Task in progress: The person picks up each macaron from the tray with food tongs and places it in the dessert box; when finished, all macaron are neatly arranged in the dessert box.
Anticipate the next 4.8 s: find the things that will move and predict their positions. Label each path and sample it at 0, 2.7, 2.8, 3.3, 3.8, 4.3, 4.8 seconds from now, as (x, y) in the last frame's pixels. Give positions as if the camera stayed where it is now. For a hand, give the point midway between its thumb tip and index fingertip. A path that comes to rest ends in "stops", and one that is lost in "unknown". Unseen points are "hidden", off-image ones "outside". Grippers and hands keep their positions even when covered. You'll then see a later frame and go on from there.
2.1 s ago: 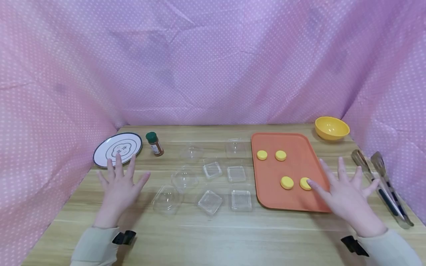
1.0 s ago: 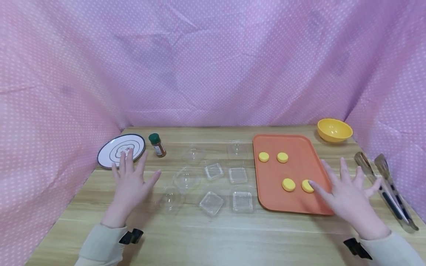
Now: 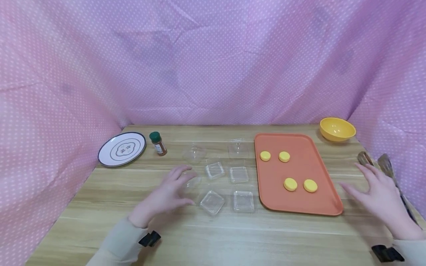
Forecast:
metal food tongs: (387, 177) (373, 184) (371, 183) (362, 180) (353, 182) (344, 186) (341, 189)
left hand: (194, 191) (211, 205) stops
right hand: (352, 172) (374, 180) (373, 178) (365, 175) (345, 179) (336, 186) (336, 194)

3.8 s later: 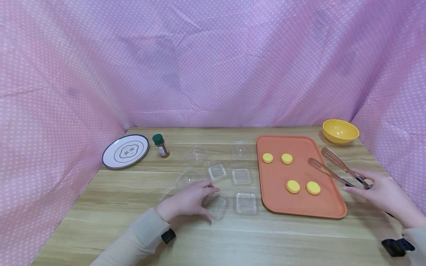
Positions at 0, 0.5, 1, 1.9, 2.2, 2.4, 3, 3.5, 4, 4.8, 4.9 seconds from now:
metal food tongs: (354, 183) (345, 187) (343, 190) (336, 198) (334, 197) (334, 196) (333, 195) (334, 193) (324, 190) (301, 188) (297, 188)
yellow macaron: (293, 186) (293, 186) (293, 186) (293, 186) (293, 186) (293, 186) (293, 186) (293, 183) (282, 178) (259, 178) (256, 178)
right hand: (349, 181) (339, 188) (339, 196) (333, 201) (329, 200) (329, 199) (328, 198) (328, 196) (318, 192) (294, 190) (291, 190)

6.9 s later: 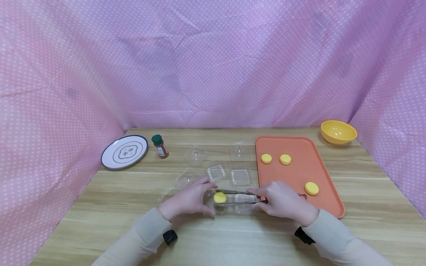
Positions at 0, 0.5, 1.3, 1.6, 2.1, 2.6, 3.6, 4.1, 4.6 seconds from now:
metal food tongs: (256, 198) (253, 198) (253, 197) (256, 197) (265, 196) (277, 194) (296, 194) (304, 195) (309, 197)
left hand: (215, 204) (214, 204) (215, 205) (215, 205) (215, 203) (214, 195) (237, 200) (243, 201) (244, 203)
right hand: (248, 201) (246, 200) (246, 200) (248, 200) (255, 198) (267, 198) (287, 197) (294, 198) (300, 200)

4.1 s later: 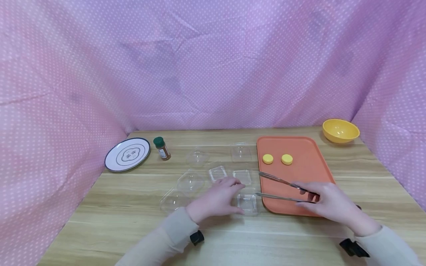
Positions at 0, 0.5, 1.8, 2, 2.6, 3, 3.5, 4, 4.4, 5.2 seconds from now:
metal food tongs: (305, 195) (310, 196) (356, 196) (362, 198) (372, 202) (367, 204) (364, 205) (360, 201) (356, 198) (346, 196)
yellow macaron: (313, 188) (313, 188) (313, 188) (313, 188) (313, 188) (313, 188) (313, 188) (312, 187) (313, 184) (303, 182)
right hand: (296, 198) (301, 200) (347, 199) (352, 200) (363, 206) (358, 209) (354, 209) (351, 204) (347, 201) (339, 198)

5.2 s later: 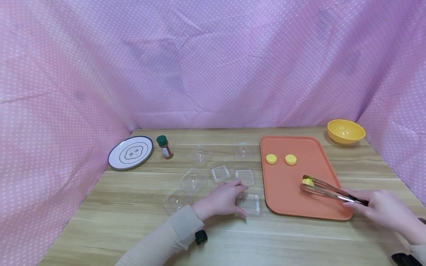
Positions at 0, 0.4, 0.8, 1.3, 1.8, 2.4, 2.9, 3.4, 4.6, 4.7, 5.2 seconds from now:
metal food tongs: (351, 198) (342, 197) (333, 197) (323, 196) (312, 200) (300, 203) (297, 203) (296, 201) (300, 201) stops
yellow macaron: (308, 183) (298, 183) (290, 184) (279, 186) (268, 192) (258, 199) (256, 200) (254, 198) (247, 202) stops
right hand: (344, 200) (336, 199) (325, 200) (315, 199) (302, 203) (290, 208) (287, 207) (285, 206) (289, 205) stops

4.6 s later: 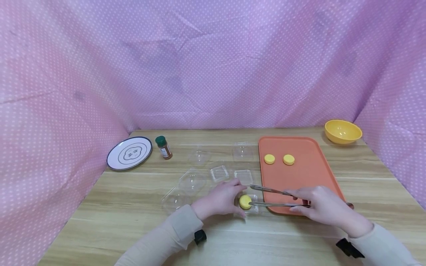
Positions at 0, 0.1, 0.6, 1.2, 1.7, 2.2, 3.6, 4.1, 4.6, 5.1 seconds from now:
metal food tongs: (298, 200) (298, 200) (300, 201) (302, 202) (302, 202) (302, 203) (321, 175) (330, 171) (328, 169) (326, 169)
left hand: (246, 204) (246, 205) (246, 200) (236, 174) (239, 173) stops
right hand: (287, 204) (287, 204) (289, 205) (290, 205) (291, 206) (291, 207) (314, 179) (323, 172) stops

